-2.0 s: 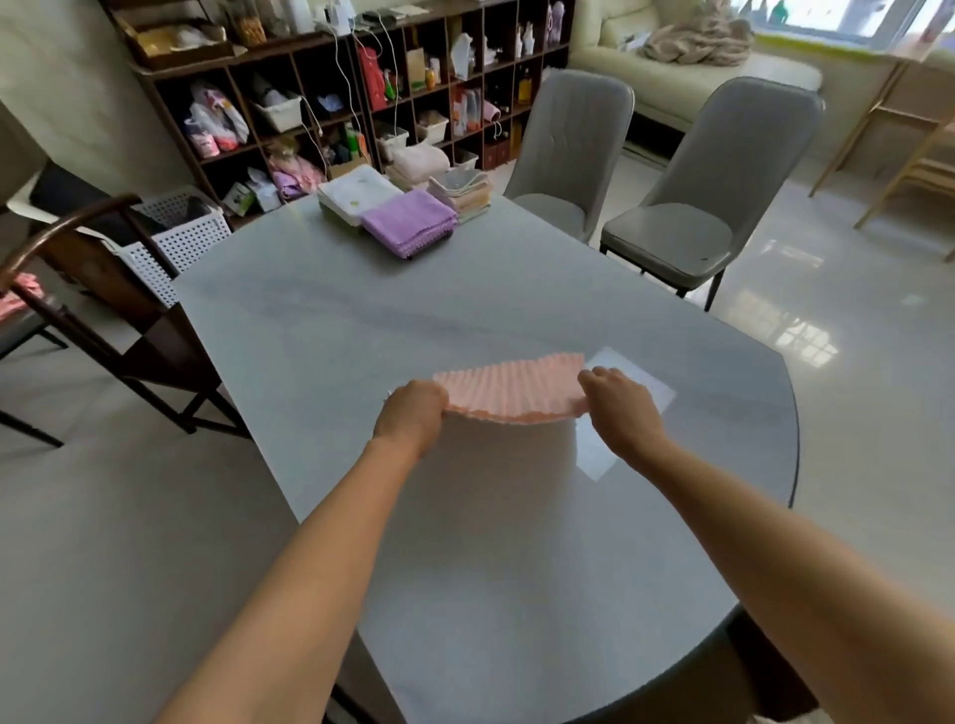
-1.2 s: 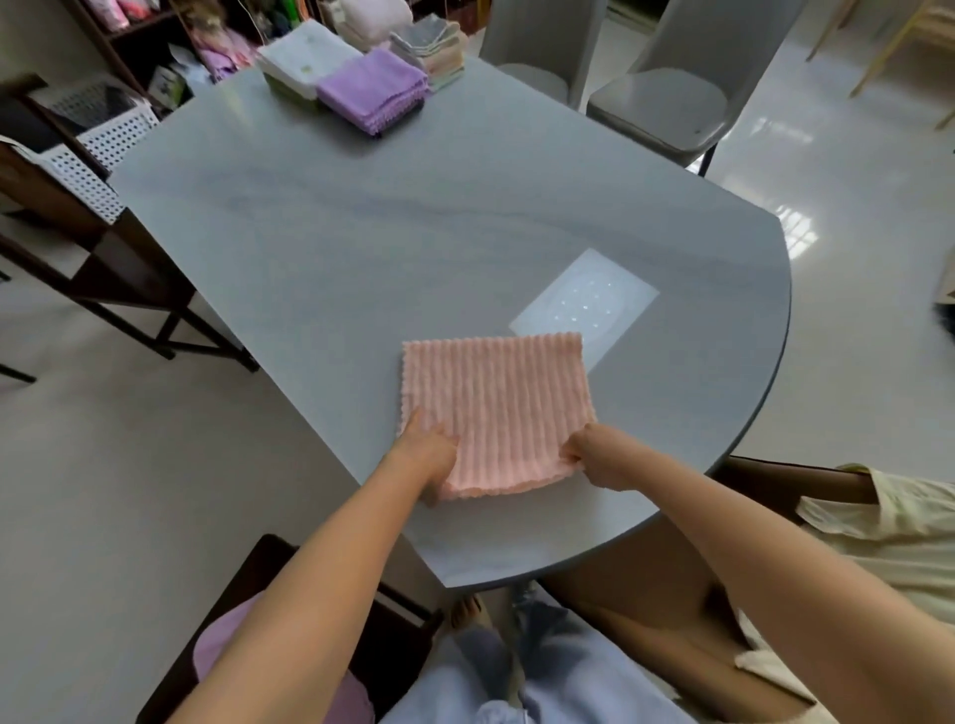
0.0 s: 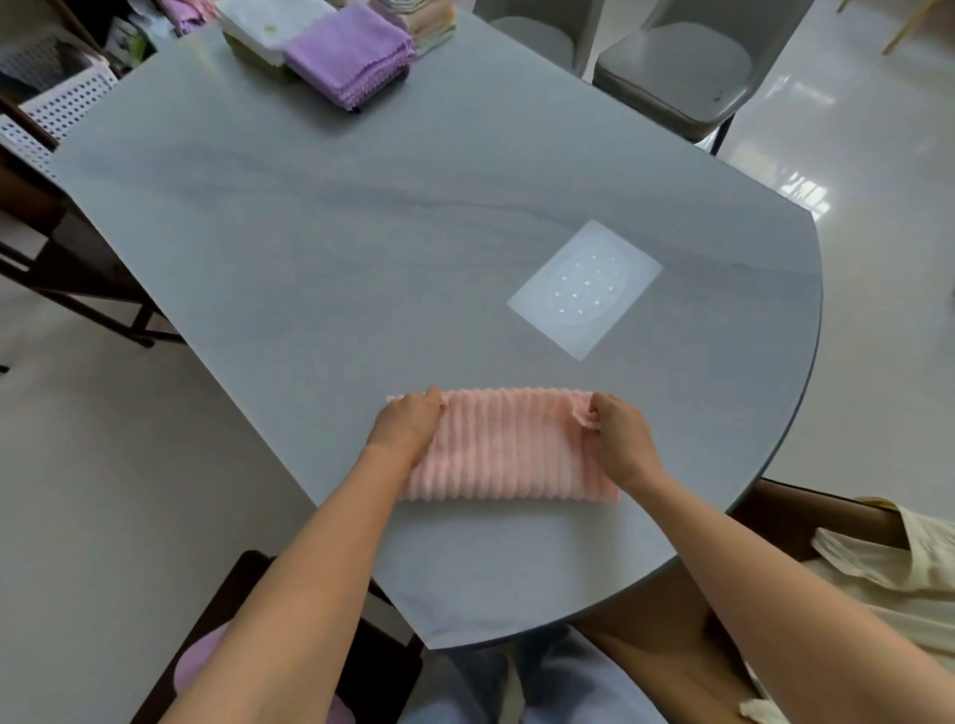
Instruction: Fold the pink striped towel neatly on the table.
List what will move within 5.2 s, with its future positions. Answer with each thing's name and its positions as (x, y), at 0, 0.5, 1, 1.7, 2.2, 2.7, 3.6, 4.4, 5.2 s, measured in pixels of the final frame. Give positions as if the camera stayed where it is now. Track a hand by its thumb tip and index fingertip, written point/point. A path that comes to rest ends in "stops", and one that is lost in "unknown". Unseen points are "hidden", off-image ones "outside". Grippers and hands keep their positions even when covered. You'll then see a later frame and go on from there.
pink striped towel: (507, 445) (506, 438) (487, 433) (503, 452) (504, 462) (468, 448) (482, 459) (565, 437) (516, 449)
left hand: (432, 397)/(427, 400) (425, 395)/(420, 396) (519, 464)/(515, 397) (532, 496)/(527, 415) (420, 442)/(407, 435) (370, 436)/(355, 417) (484, 477)/(464, 405) (567, 489)/(553, 389) (425, 404)/(457, 422)
right hand: (602, 426)/(598, 428) (598, 407)/(600, 417) (580, 412)/(597, 404) (562, 438)/(574, 403) (469, 449)/(466, 403) (444, 449)/(442, 399) (580, 440)/(611, 425) (623, 423)/(639, 424) (475, 448)/(484, 448)

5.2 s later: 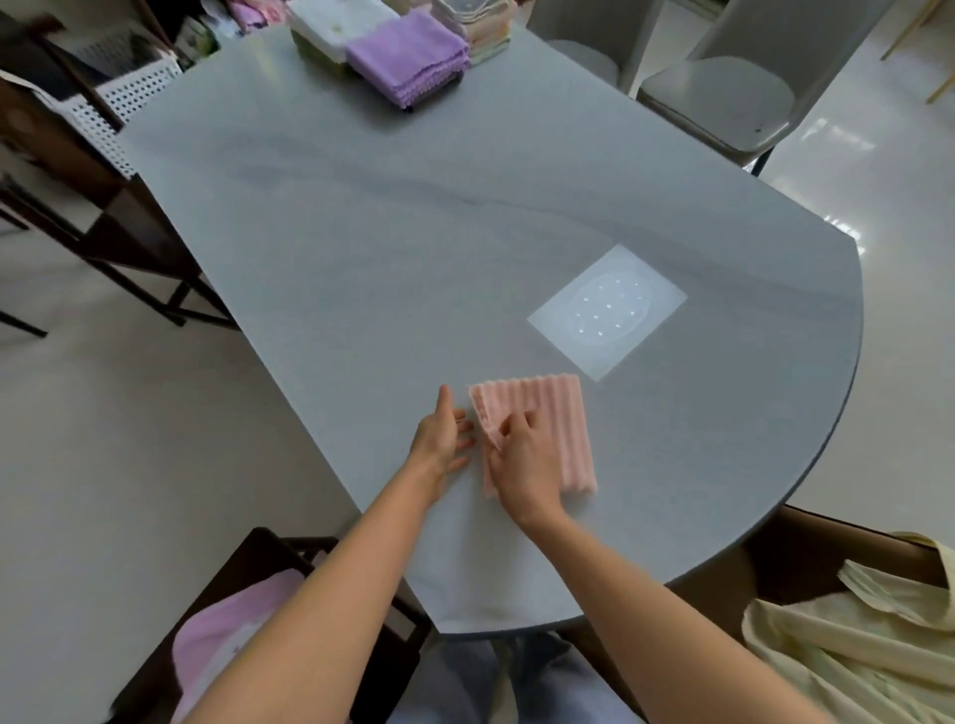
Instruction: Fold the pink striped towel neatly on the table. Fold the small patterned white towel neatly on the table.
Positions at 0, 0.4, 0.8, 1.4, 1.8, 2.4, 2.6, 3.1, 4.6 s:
pink striped towel: (537, 433) (515, 441) (531, 443) (588, 431) (634, 391) (790, 275) (777, 284) (751, 299) (751, 299)
patterned white towel with pink trim: (213, 669) (213, 669) (213, 669) hidden hidden hidden hidden hidden outside
left hand: (446, 390)/(475, 412) (485, 426)/(487, 436) (522, 395)/(518, 401) (554, 325)/(554, 363) (597, 373)/(594, 379) (730, 298)/(705, 259) (717, 310)/(685, 279) (591, 338)/(586, 336) outside
right hand: (492, 437)/(501, 439) (552, 426)/(579, 414) (545, 454)/(539, 420) (605, 346)/(595, 355) (647, 389)/(651, 404) (799, 318)/(807, 288) (787, 326)/(799, 299) (658, 318)/(649, 319) outside

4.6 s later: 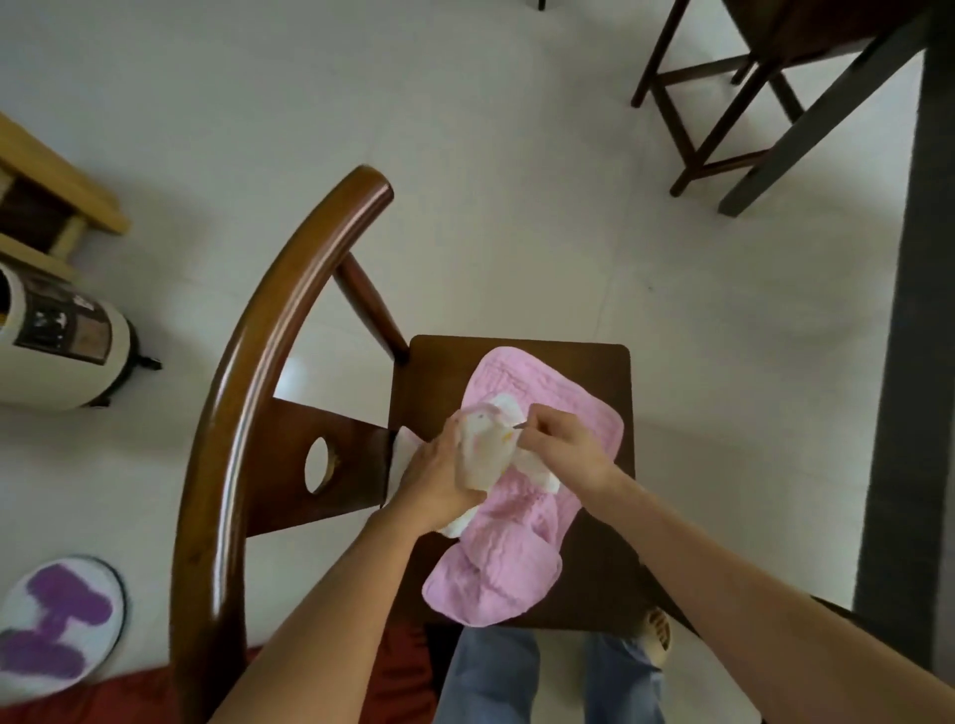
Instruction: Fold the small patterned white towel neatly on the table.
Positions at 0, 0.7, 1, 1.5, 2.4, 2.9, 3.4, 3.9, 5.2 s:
patterned white towel with pink trim: (485, 452) hidden hidden hidden hidden outside outside outside outside
left hand: (490, 486)/(469, 416) outside unknown

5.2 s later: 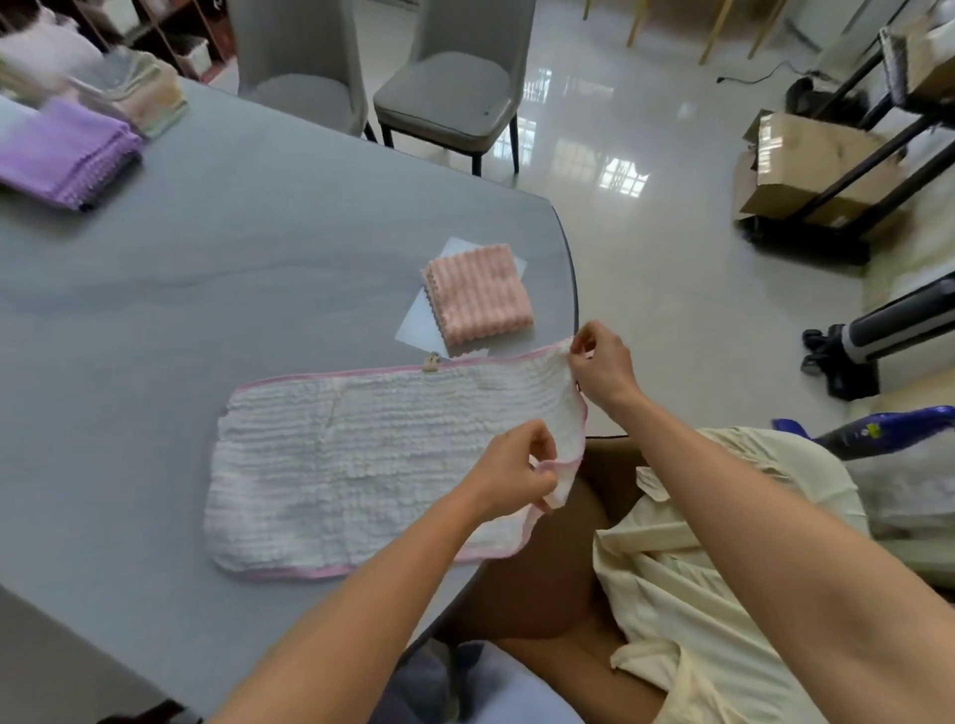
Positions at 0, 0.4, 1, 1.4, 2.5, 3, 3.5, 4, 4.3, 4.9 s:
patterned white towel with pink trim: (395, 463) (361, 459) (315, 489) (300, 490) (101, 435) (181, 559) (243, 514) (224, 487) (223, 488) (228, 508)
left hand: (548, 471)/(548, 461) (322, 455)/(313, 463) (217, 538)/(206, 547) (209, 533)/(181, 551) outside outside (85, 492)/(99, 482) (96, 473)/(96, 472) (181, 577)/(162, 574) (174, 660)/(182, 630)
right hand: (578, 353)/(572, 350) (363, 352)/(345, 351) (210, 417)/(207, 422) (214, 423)/(211, 434) (181, 304)/(144, 302) (209, 419)/(196, 417) (256, 387)/(256, 389) (246, 396)/(245, 392) (334, 470)/(314, 463) (376, 487)/(332, 483)

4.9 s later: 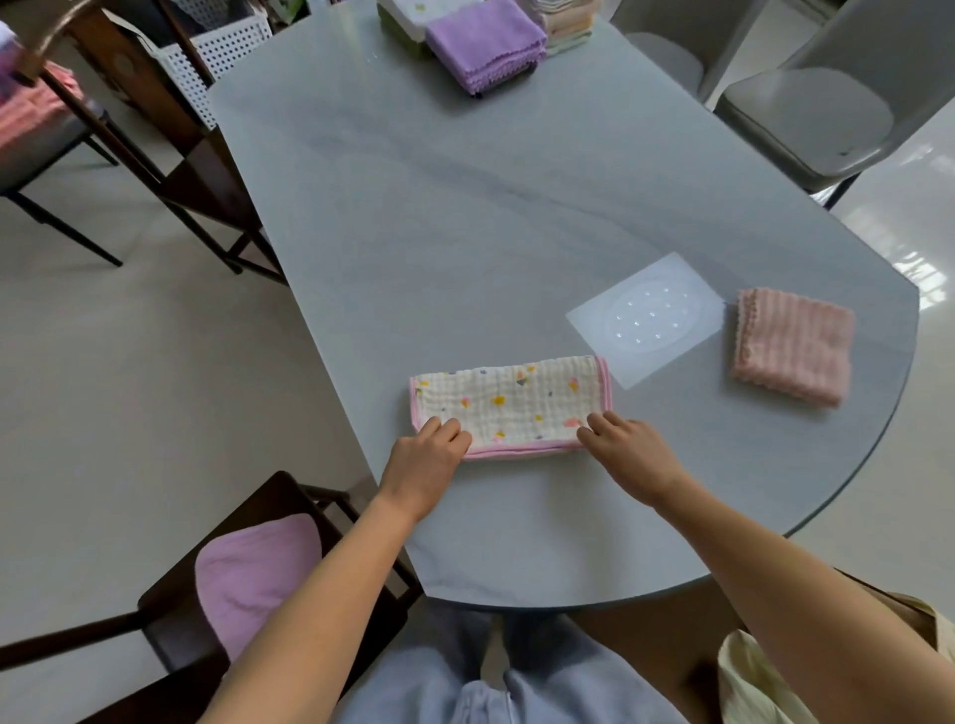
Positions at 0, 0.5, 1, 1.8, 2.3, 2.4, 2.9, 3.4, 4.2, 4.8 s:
patterned white towel with pink trim: (510, 406) (513, 414) (514, 412) (516, 417) (527, 417) (527, 413) (523, 410) (525, 409) (528, 410) (522, 402)
left hand: (420, 485)/(442, 470) (468, 438)/(472, 440) (512, 435)/(503, 385) (533, 446)/(518, 390) (428, 384)/(429, 405) (429, 382)/(430, 400) (447, 395)/(445, 402) (466, 376)/(462, 377) (464, 369)/(464, 363) (414, 353)/(414, 358)
right hand: (621, 470)/(596, 443) (592, 459)/(584, 446) (549, 396)/(563, 359) (604, 370)/(600, 373) (494, 412)/(506, 377) (489, 410)/(501, 374) (481, 411)/(492, 373) (482, 368)/(487, 368) (485, 368)/(476, 381) (460, 387)/(457, 367)

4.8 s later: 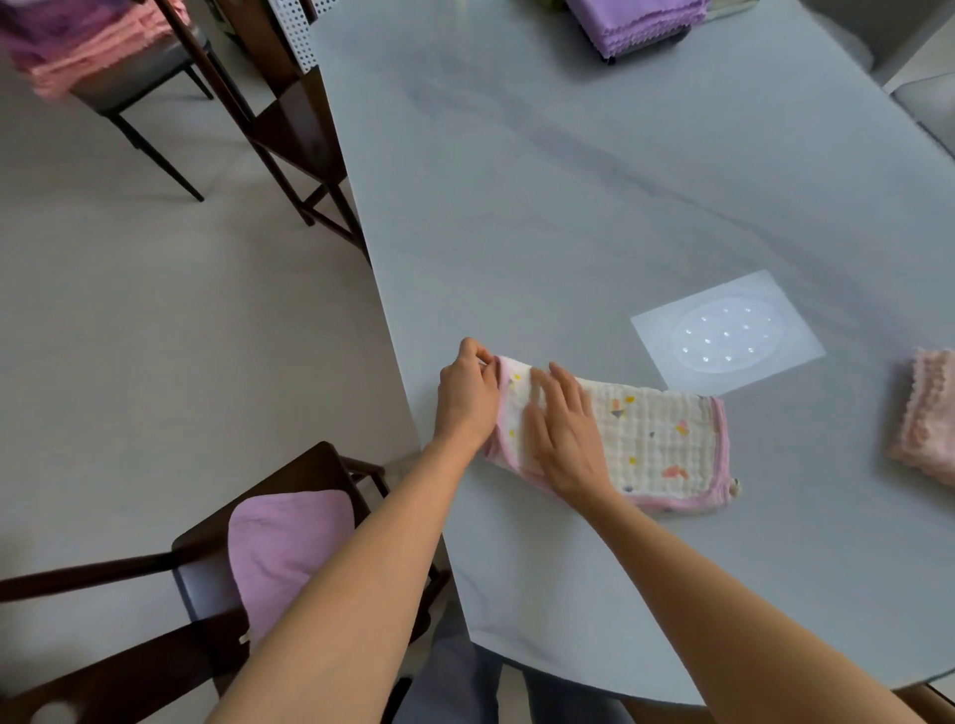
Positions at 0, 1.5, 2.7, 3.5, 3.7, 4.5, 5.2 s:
patterned white towel with pink trim: (609, 437) (604, 447) (640, 444) (716, 422) (758, 409) (749, 432) (732, 434)
left hand: (489, 358)/(489, 362) (537, 359)/(531, 376) (635, 403)/(604, 393) (695, 407)/(716, 371) (686, 392)/(732, 388) (725, 436)/(750, 390) (725, 425)/(732, 376)
right hand: (537, 406)/(534, 380) (575, 422)/(571, 384) (670, 389)/(699, 413) (747, 414)/(725, 407) (804, 403)/(817, 416) (802, 447)/(844, 406) (751, 444)/(784, 414)

